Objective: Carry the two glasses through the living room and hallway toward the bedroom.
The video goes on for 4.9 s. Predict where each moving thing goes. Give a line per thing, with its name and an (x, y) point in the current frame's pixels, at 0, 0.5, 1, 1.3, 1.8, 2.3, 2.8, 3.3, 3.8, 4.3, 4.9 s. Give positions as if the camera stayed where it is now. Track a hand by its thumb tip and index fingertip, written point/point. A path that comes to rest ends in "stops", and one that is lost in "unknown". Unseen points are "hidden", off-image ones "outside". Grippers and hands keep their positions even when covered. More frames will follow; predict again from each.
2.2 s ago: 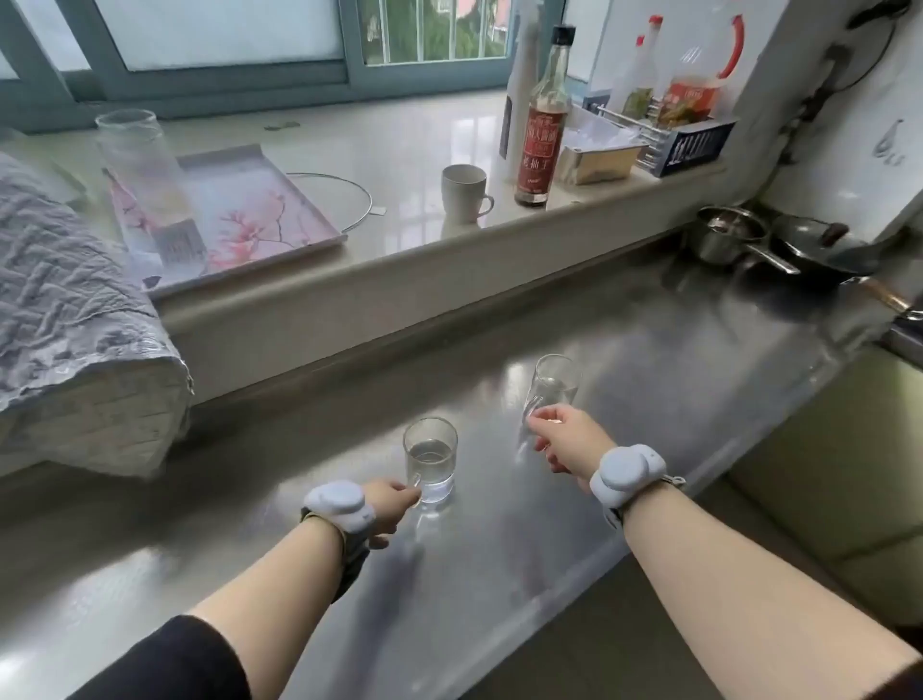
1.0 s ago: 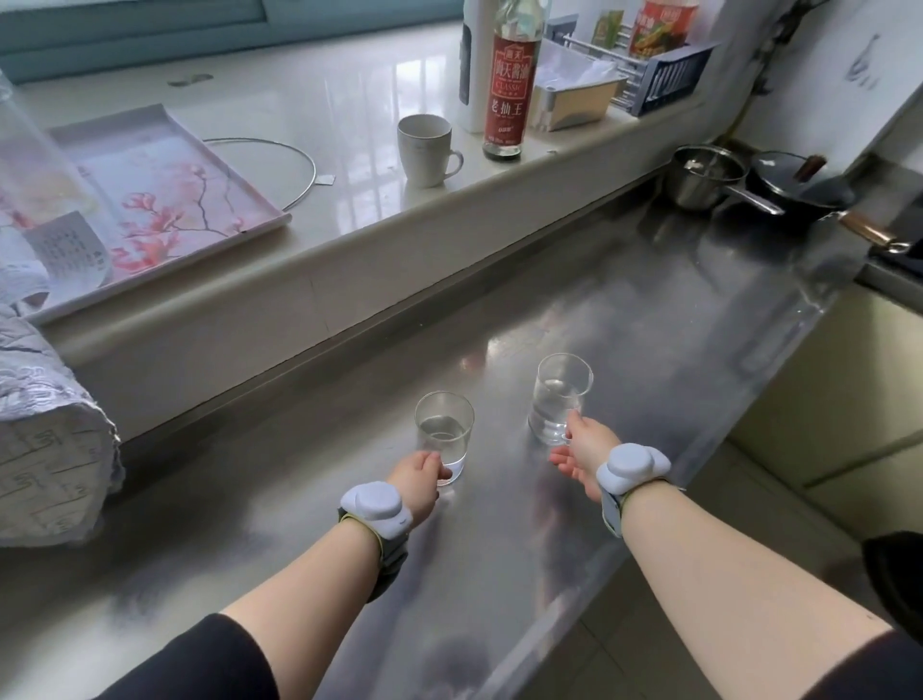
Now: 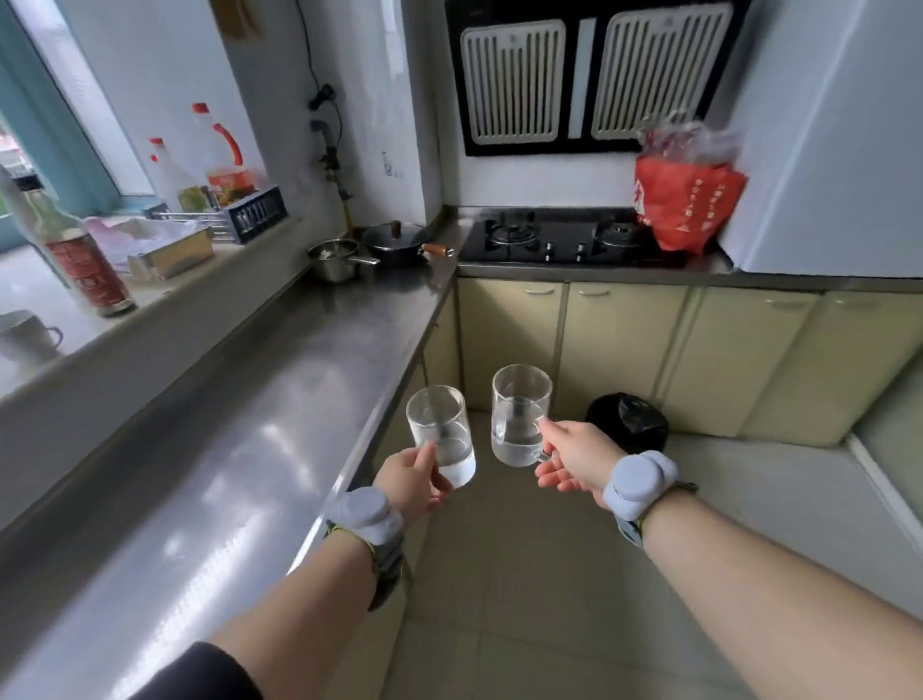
clear glass mug: (443, 436) (722, 419) outside outside outside hidden hidden hidden hidden hidden hidden
clear glass mug: (519, 414) (831, 433) outside outside hidden hidden hidden hidden hidden hidden hidden
left hand: (429, 442)/(442, 474) (705, 421)/(711, 455) outside outside outside outside unknown
right hand: (539, 418)/(546, 452) (864, 448)/(865, 486) outside outside unknown

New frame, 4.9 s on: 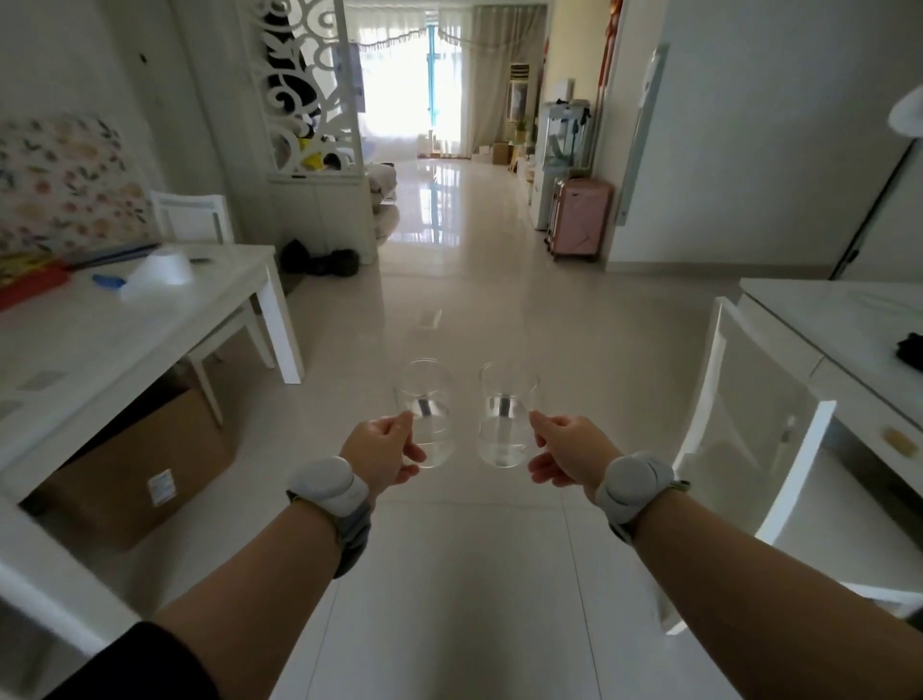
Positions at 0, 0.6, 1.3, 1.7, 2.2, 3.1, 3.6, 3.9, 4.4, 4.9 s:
clear glass mug: (424, 413) (485, 297) (528, 236) (540, 211) (575, 201) (608, 179) (637, 175) (649, 173) (669, 164) (701, 164)
clear glass mug: (508, 414) (540, 302) (565, 239) (571, 219) (601, 206) (631, 185) (657, 178) (670, 172) (685, 166) (716, 165)
left hand: (408, 409)/(418, 435) (474, 294)/(479, 306) (518, 233)/(522, 243) (533, 209)/(536, 217) (567, 199)/(569, 206) (602, 178)/(604, 184) (631, 174)/(631, 179) (643, 171)/(643, 176) (664, 164)/(662, 167) (696, 164)/(694, 167)
right hand: (530, 410)/(536, 443) (553, 301)/(552, 321) (576, 239)/(575, 253) (581, 219)/(579, 231) (609, 205)/(608, 215) (638, 185)/(636, 193) (663, 178)/(663, 185) (676, 173)/(675, 178) (691, 167)/(689, 172) (722, 165)/(720, 170)

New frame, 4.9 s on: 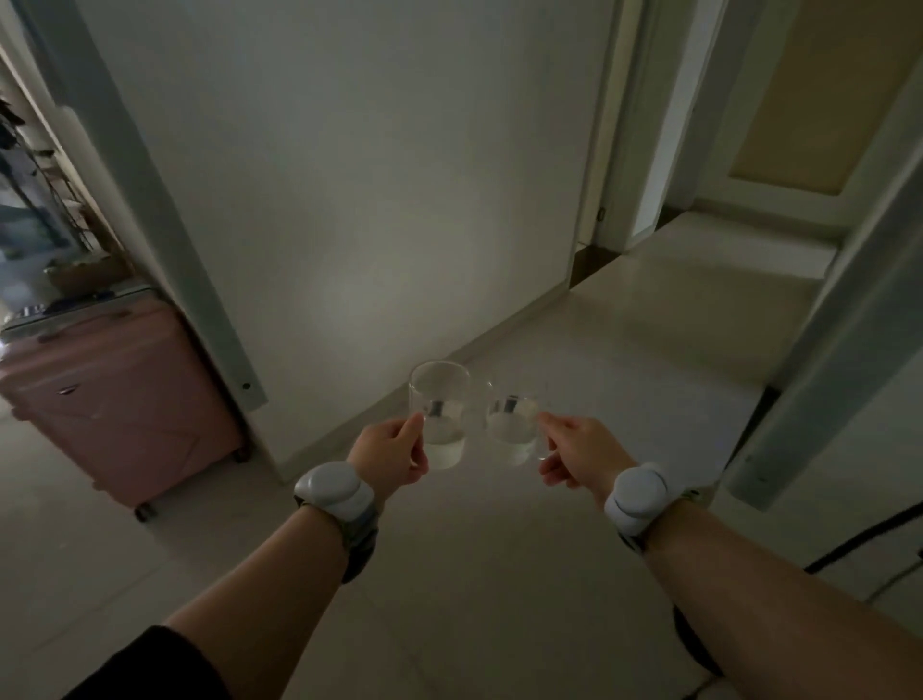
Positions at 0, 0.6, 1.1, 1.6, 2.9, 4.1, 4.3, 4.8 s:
clear glass mug: (440, 413) (502, 287) (531, 228) (572, 196) (640, 157) (696, 138) (705, 132) (714, 124)
clear glass mug: (512, 413) (544, 291) (568, 234) (604, 200) (663, 157) (716, 137) (727, 130) (732, 123)
left hand: (418, 414)/(422, 450) (486, 289)/(488, 307) (520, 231)/(521, 242) (562, 198)/(564, 207) (632, 157)/(632, 163) (689, 138)/(688, 143) (699, 132)/(699, 137) (708, 124)/(707, 129)
right hand: (537, 414)/(548, 450) (559, 292)/(564, 312) (582, 237)/(581, 251) (614, 203)/(615, 215) (671, 158)/(669, 166) (722, 139)/(718, 145) (733, 130)/(729, 138) (737, 124)/(734, 130)

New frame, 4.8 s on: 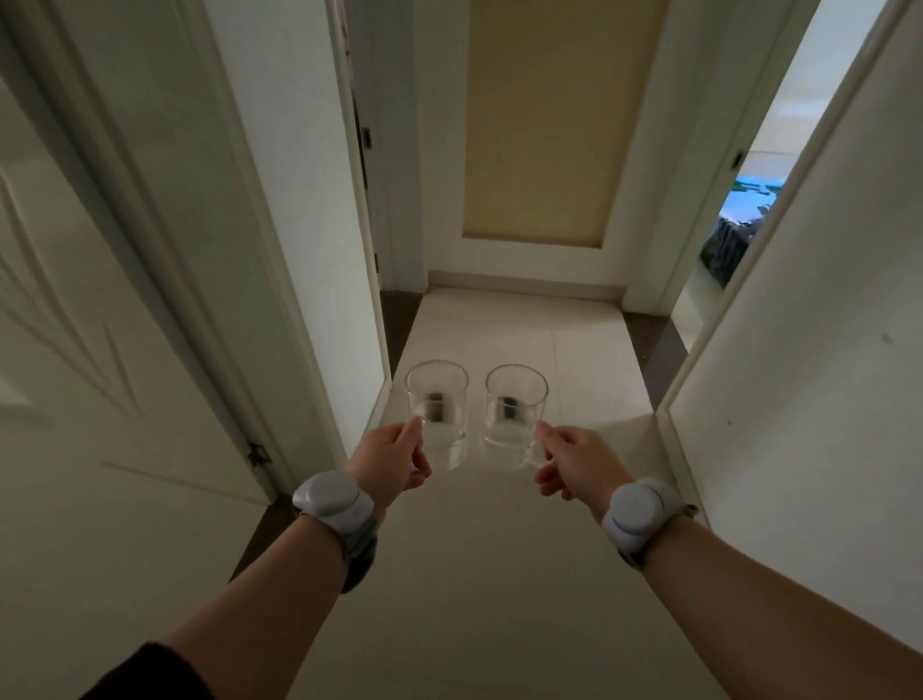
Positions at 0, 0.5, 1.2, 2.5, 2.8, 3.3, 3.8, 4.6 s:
clear glass mug: (438, 413) (461, 298) (467, 226) (439, 157) (411, 150) (367, 139) (325, 125) (233, 121)
clear glass mug: (513, 414) (510, 296) (500, 224) (464, 152) (437, 147) (390, 134) (344, 124) (253, 119)
left hand: (417, 417)/(422, 451) (443, 299)/(448, 319) (456, 229)/(461, 240) (431, 157)/(438, 163) (404, 152)/(410, 157) (362, 142)/(367, 145) (321, 128)/(329, 130) (229, 123)/(237, 127)
right hand: (537, 423)/(540, 459) (528, 300)/(532, 324) (513, 226)/(515, 243) (471, 151)/(475, 161) (444, 145)/(448, 154) (397, 133)/(402, 140) (349, 123)/(354, 130) (259, 117)/(263, 124)

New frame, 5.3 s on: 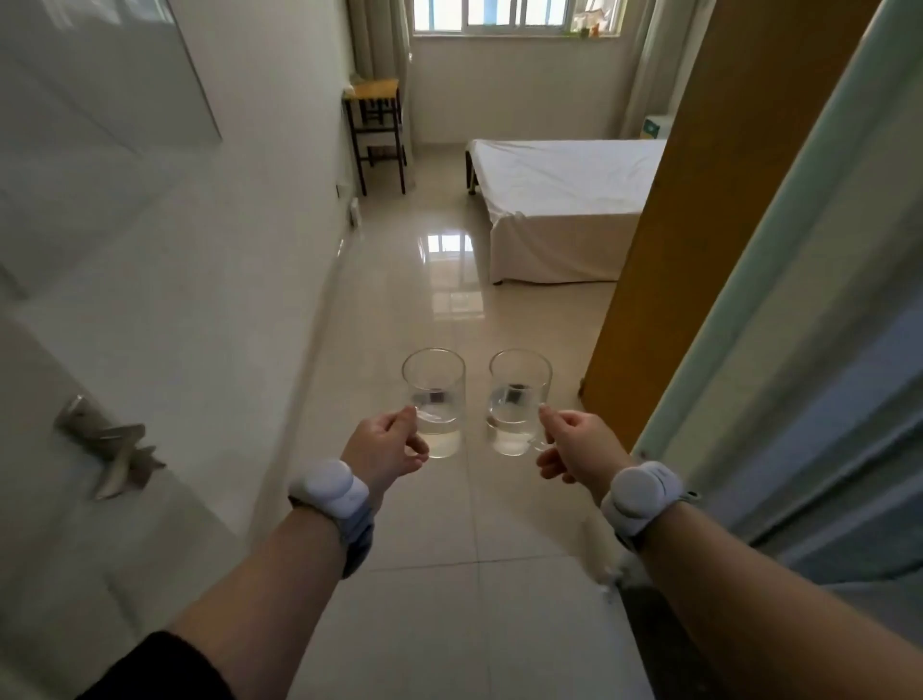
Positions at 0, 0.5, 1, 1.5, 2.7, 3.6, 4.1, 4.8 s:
clear glass mug: (434, 403) (427, 281) (447, 235) (457, 183) (530, 120) (615, 119) (677, 120) (744, 114)
clear glass mug: (516, 401) (476, 298) (488, 240) (492, 191) (559, 137) (633, 126) (694, 126) (759, 121)
left hand: (412, 407)/(418, 434) (408, 285)/(417, 300) (433, 236)/(439, 246) (445, 182)/(450, 191) (523, 120)/(525, 127) (609, 118)/(607, 125) (670, 119)/(668, 125) (737, 115)/(732, 119)
right hand: (537, 406)/(535, 441) (491, 294)/(490, 317) (500, 235)/(496, 252) (502, 186)/(501, 199) (566, 131)/(561, 141) (637, 122)/(630, 130) (700, 122)/(692, 130) (764, 118)/(755, 126)

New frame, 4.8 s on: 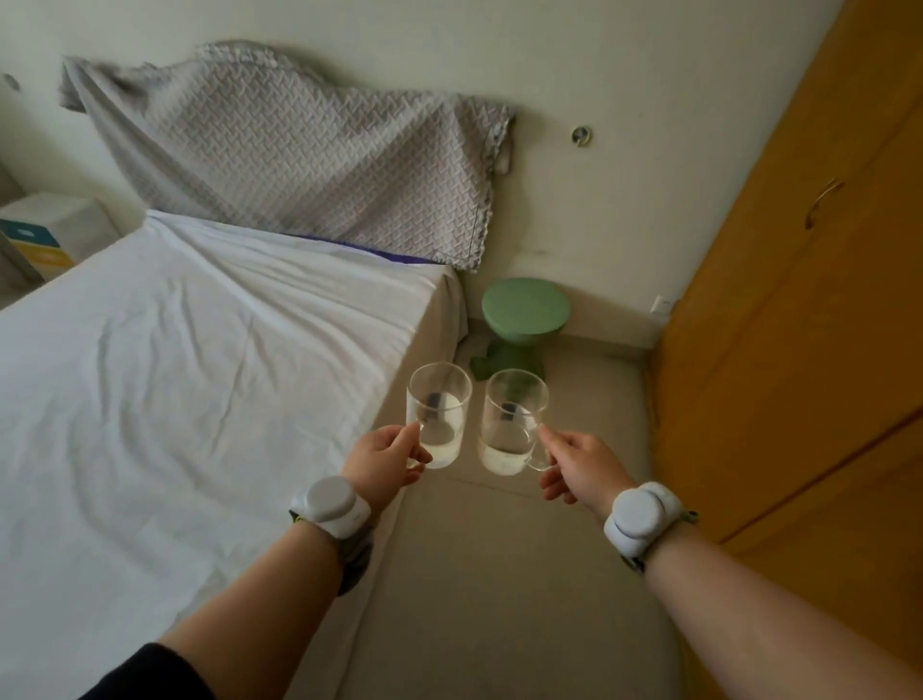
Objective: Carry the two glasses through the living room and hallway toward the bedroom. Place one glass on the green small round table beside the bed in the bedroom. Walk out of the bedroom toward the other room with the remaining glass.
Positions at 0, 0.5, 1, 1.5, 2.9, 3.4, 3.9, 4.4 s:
clear glass mug: (437, 414) (480, 295) (478, 235) (478, 214) (490, 253) (490, 250) (497, 237) (505, 219)
clear glass mug: (512, 421) (522, 311) (518, 261) (522, 242) (519, 294) stops
left hand: (413, 419)/(425, 453) (463, 299)/(472, 318) (465, 241)/(471, 251) (468, 217)/(473, 226) (482, 255)/(484, 264) (481, 252)/(484, 261) (489, 238)/(491, 250) (495, 219)/(495, 231)
right hand: (539, 425)/(540, 461) (547, 293)/(552, 316) (532, 243)/(532, 256) (528, 229)/(523, 237) (522, 299)/(524, 297) (520, 300)/(523, 304) (525, 275)/(528, 276) (510, 234)/(515, 222)

